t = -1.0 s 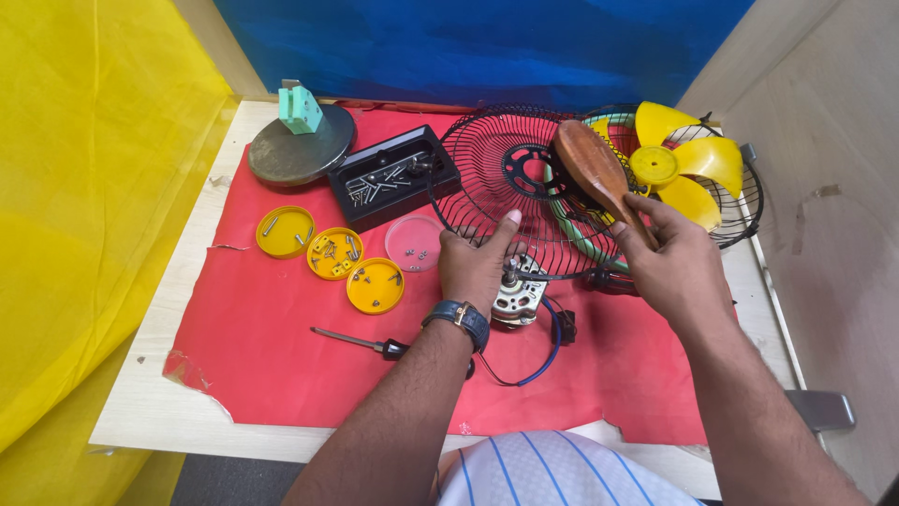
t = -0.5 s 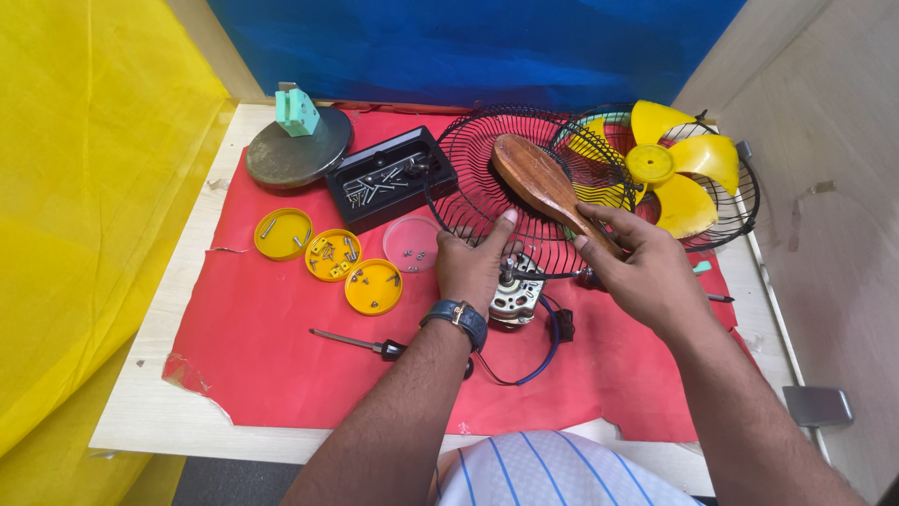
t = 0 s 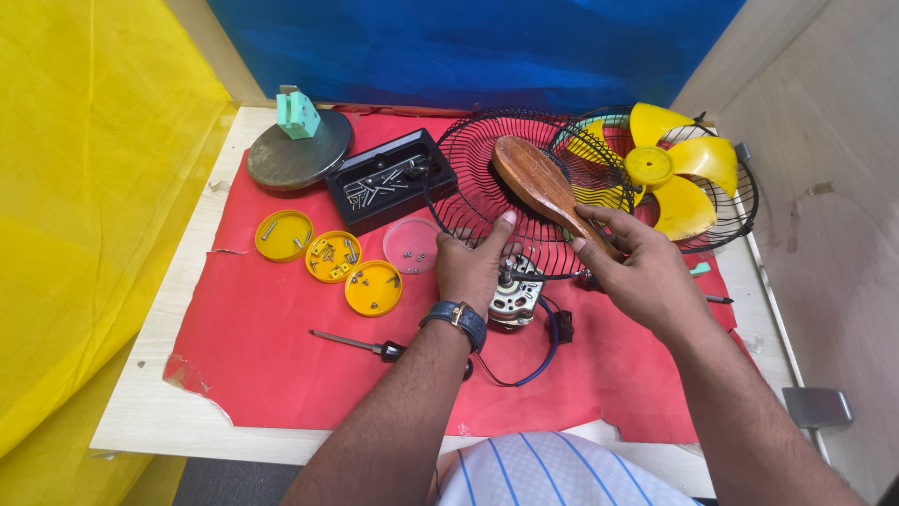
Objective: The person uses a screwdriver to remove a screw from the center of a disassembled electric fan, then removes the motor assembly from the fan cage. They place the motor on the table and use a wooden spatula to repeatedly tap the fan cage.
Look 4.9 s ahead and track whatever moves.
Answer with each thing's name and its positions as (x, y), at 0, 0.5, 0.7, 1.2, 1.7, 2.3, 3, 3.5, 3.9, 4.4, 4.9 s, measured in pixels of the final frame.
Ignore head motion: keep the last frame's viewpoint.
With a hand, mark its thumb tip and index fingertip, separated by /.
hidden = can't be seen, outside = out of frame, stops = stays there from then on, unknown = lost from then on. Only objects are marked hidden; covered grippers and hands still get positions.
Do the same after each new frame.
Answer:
wooden hand brush: (542, 184) (541, 184) (541, 183) (536, 183) (535, 183) (533, 185) (523, 196) (593, 186) (527, 192) (594, 171) (461, 201)
left hand: (509, 216)/(475, 227) (508, 216)/(474, 227) (508, 216)/(474, 227) (506, 218)/(473, 223) (500, 220)/(472, 226) (501, 217)/(473, 228) (479, 212)/(473, 232) (481, 211)/(473, 231) (483, 211)/(473, 230) (488, 212)/(473, 232) (491, 226)/(489, 220)
right hand: (575, 242)/(579, 209) (574, 242)/(577, 209) (575, 242)/(578, 210) (566, 248)/(573, 210) (566, 251)/(574, 211) (560, 255)/(570, 209) (578, 259)/(564, 224) (638, 241)/(644, 208) (564, 263)/(572, 217) (613, 231)/(629, 196) (515, 256)/(510, 209)

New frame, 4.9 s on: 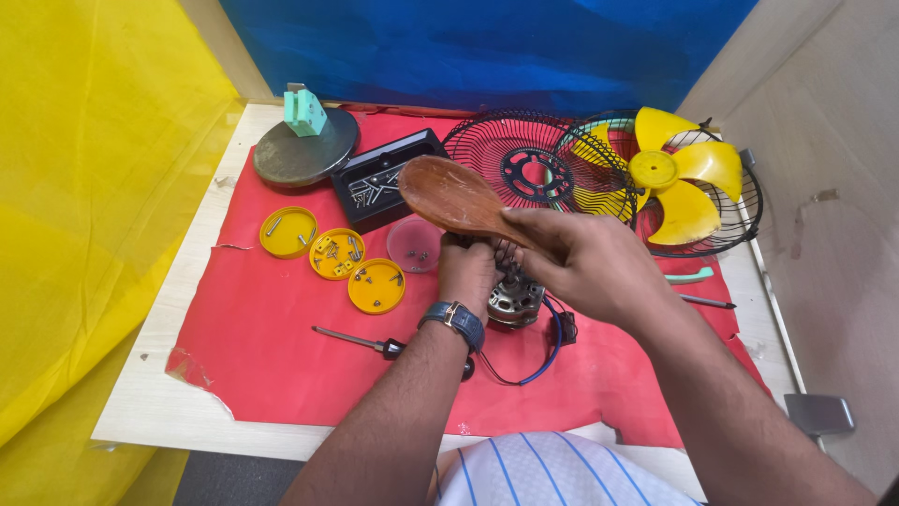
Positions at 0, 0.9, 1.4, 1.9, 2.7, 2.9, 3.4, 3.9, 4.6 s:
wooden hand brush: (464, 202) (481, 131) (545, 114) (595, 139) (572, 194) (544, 196) (536, 196) (599, 179) (578, 185)
right hand: (517, 257)/(512, 211) (520, 165)/(526, 134) (575, 147)/(589, 124) (623, 179)/(641, 161) (584, 262)/(599, 228) (571, 278)/(585, 239) (581, 264)/(580, 230) (632, 240)/(639, 213) (600, 258)/(617, 219)

